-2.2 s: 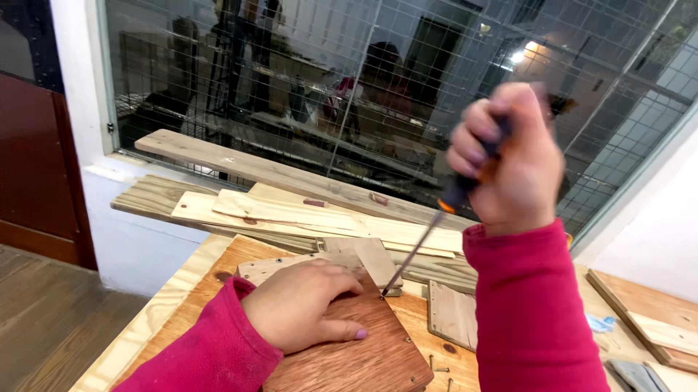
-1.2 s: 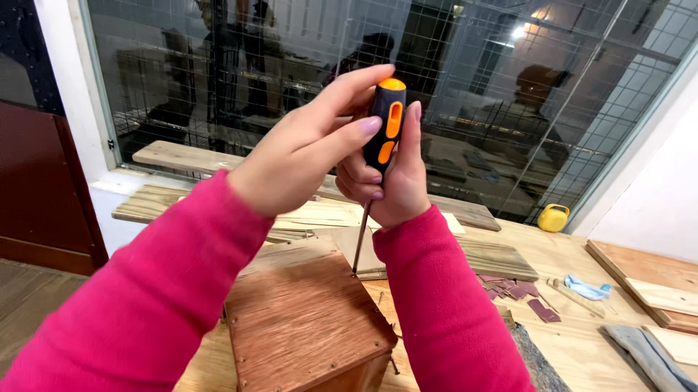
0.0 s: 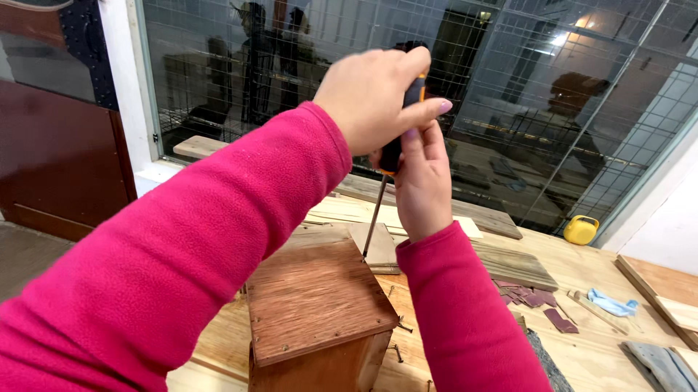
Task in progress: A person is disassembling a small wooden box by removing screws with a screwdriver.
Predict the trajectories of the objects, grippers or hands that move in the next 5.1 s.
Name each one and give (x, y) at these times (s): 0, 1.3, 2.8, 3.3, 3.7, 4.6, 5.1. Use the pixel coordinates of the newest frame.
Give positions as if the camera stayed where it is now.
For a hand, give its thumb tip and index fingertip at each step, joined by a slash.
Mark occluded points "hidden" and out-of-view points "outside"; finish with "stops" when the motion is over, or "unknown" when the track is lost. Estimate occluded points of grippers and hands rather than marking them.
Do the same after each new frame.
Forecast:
black and orange screwdriver: (390, 158) (326, 119) (309, 137) stops
left hand: (447, 104)/(415, 86) (359, 44)/(324, 46) (344, 68)/(316, 66) (346, 69)/(317, 68) (346, 68)/(317, 65) (341, 66)/(313, 65) (341, 67)/(311, 66)
right hand: (412, 125)/(402, 113) (352, 257)/(370, 259) (389, 326)/(388, 322) stops

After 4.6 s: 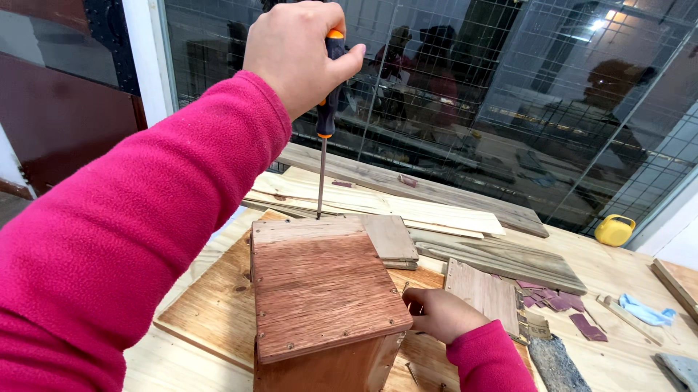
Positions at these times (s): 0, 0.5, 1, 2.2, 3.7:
black and orange screwdriver: (326, 121) (325, 121) (324, 120) (338, 112) (330, 118)
partly disassembled wooden box: (324, 286) (324, 286) (324, 286) (324, 286) (333, 274)
small metal screw: (318, 218) (318, 218) (318, 218) (312, 213) (276, 195)
left hand: (363, 45)/(333, 43) (362, 45)/(330, 44) (360, 45)/(328, 43) (378, 77)/(358, 50) (285, 228)/(295, 225)
right hand: (406, 321)/(406, 318) (406, 321)/(405, 318) (407, 321)/(404, 317) (301, 96)/(343, 57) (343, 40)/(334, 64)

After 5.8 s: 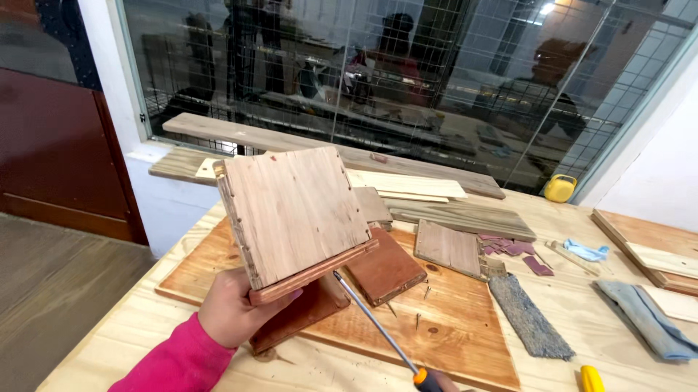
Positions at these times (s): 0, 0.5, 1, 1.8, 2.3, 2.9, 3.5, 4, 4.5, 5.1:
black and orange screwdriver: hidden hidden (470, 359) (476, 273) (454, 277) (444, 298) (429, 290) (421, 302) (417, 334) (450, 263)
partly disassembled wooden box: (297, 229) (304, 262) (339, 327) (338, 339) stops
small metal screw: hidden (335, 227) (348, 271) (347, 276) (334, 281) (336, 280) (327, 285) (323, 288) (324, 288) (333, 282)
small metal screw: hidden (298, 238) (318, 281) (319, 285) (319, 285) (319, 284) stops
left hand: (294, 294)/(279, 300) (297, 265)/(293, 248) (308, 368)/(318, 346) (297, 307)/(302, 281) (297, 307)/(302, 282) (296, 306)/(303, 280) stops

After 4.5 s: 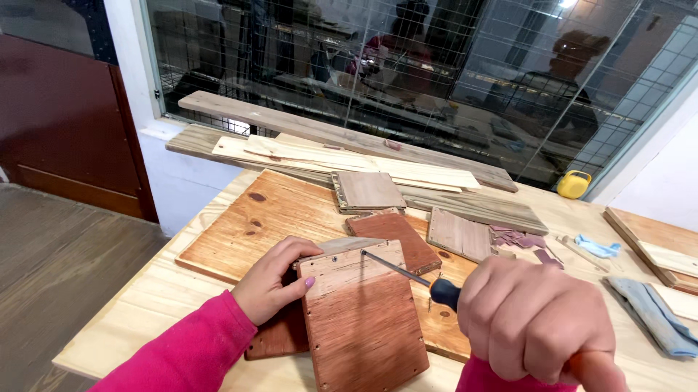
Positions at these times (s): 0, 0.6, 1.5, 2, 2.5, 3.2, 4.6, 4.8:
black and orange screwdriver: (455, 298) (483, 238) (473, 277) (461, 277) (483, 243) (484, 243) (462, 287) (479, 256)
right hand: (635, 349)/(550, 352) (624, 221)/(565, 245) (632, 304)/(566, 312) (590, 296)/(552, 317) (587, 216)/(563, 245) (591, 217)/(569, 258) (602, 314)/(551, 332) (605, 241)/(564, 269)

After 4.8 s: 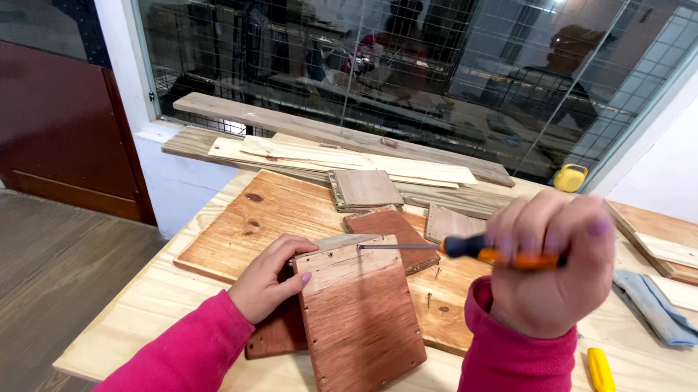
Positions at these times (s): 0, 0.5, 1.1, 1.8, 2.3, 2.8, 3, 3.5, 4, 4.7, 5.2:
black and orange screwdriver: (471, 247) (468, 252) (453, 285) (461, 277) (444, 303) (444, 286) (481, 236) (470, 265) (450, 288) (453, 254) (464, 248)
left hand: (310, 273)/(316, 251) (310, 273)/(316, 251) (310, 272)/(317, 250) (309, 273)/(316, 251) (310, 273)/(316, 251) (310, 273)/(316, 251) (309, 274)/(315, 251) (310, 273)/(316, 251) (309, 274)/(317, 251) (309, 275)/(316, 252) (330, 262)/(334, 243)
right hand: (592, 229)/(555, 257) (588, 248)/(550, 273) (597, 316)/(551, 342) (592, 311)/(557, 325) (580, 388)/(529, 378) (561, 335)/(527, 329) (585, 212)/(575, 225) (593, 281)/(561, 298) (541, 356)/(522, 348) (493, 278)/(543, 231) (513, 268)/(522, 220)

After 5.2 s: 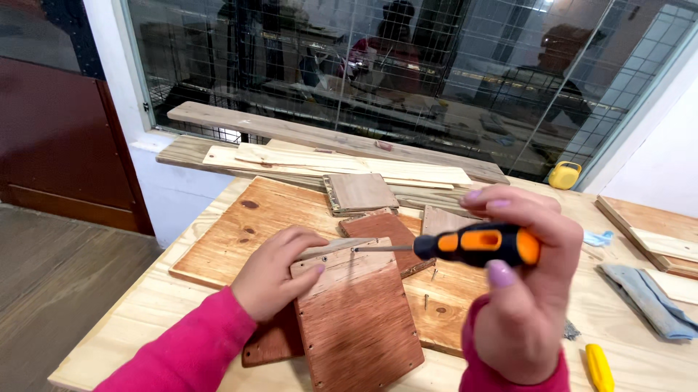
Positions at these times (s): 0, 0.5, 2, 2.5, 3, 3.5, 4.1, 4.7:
black and orange screwdriver: (447, 246) (500, 251) (433, 252) (519, 251) (578, 261) (456, 257) (416, 265) (424, 286)
small metal screw: (356, 249) hidden hidden hidden hidden (418, 294) stops
left hand: (323, 265)/(327, 246) (362, 248)/(352, 247) (300, 222)/(323, 232) (384, 217)/(396, 229) (405, 209)/(422, 220) (313, 239)/(326, 247) (311, 257)/(325, 252) (316, 270)/(328, 254)
right hand: (494, 264)/(502, 217) (522, 247)/(582, 202) (442, 259)/(512, 223) (560, 248)/(654, 238) (618, 255)/outside (488, 259)/(549, 223) (435, 272)/(477, 243) (514, 315)/(503, 294)

